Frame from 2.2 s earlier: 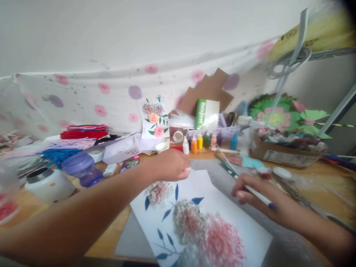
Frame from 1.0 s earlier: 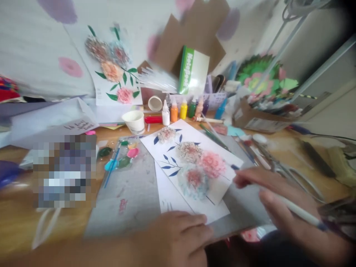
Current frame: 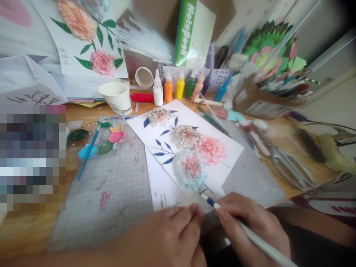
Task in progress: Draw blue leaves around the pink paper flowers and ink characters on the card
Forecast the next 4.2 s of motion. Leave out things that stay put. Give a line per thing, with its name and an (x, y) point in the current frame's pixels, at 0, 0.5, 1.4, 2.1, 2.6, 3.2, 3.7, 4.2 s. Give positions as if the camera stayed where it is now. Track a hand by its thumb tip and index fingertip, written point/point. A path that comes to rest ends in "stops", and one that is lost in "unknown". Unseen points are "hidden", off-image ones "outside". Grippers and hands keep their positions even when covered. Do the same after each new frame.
white marker pen with blue ends: (249, 234) (241, 239) (243, 234) (250, 228) (237, 236) (237, 235) (235, 235) (239, 233)
left hand: (199, 243)/(199, 244) (197, 246)/(203, 244) (197, 243)/(202, 242) (199, 242)/(200, 243) (200, 246)/(202, 242) (201, 248)/(202, 245) (199, 248)/(202, 244) (202, 251)/(204, 244)
right hand: (223, 210)/(222, 220) (213, 208)/(213, 221) (221, 207)/(215, 217) (225, 204)/(225, 213) (213, 205)/(210, 218) (211, 206)/(207, 219) (209, 206)/(206, 218) (212, 207)/(211, 221)

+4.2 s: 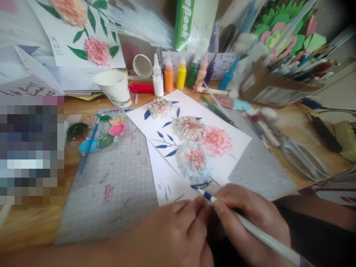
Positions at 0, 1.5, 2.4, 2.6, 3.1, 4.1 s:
white marker pen with blue ends: (249, 226) (260, 223) (248, 229) (246, 230) (253, 229) (258, 232)
right hand: (219, 199)/(218, 213) (233, 198)/(236, 211) (218, 200)/(216, 212) (220, 200)/(217, 214) (220, 197)/(220, 209) (226, 200)/(227, 216)

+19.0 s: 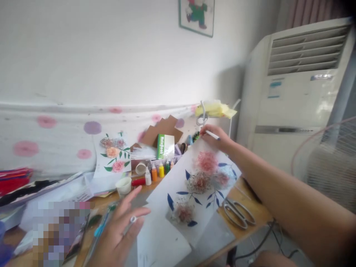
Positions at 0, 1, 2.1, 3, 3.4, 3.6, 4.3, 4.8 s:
white card with paper flowers and blue leaves: (196, 185) (192, 243) (185, 231) (185, 228) (176, 216) stops
white marker pen with blue ends: (211, 134) (154, 191) (205, 200) (235, 242) (232, 224) (218, 224) (170, 225) (169, 225)
small white pen cap: (130, 224) outside hidden (151, 258) outside outside hidden hidden
left hand: (141, 219)/(148, 209) outside outside (149, 251)/(150, 256) outside/(150, 263) outside/(150, 265) (152, 264)/outside (152, 264)/(156, 251)
right hand: (199, 135)/(200, 135) (148, 197)/(145, 192) (197, 200)/(195, 195) (238, 260)/(220, 235) (226, 241)/(219, 221) unknown

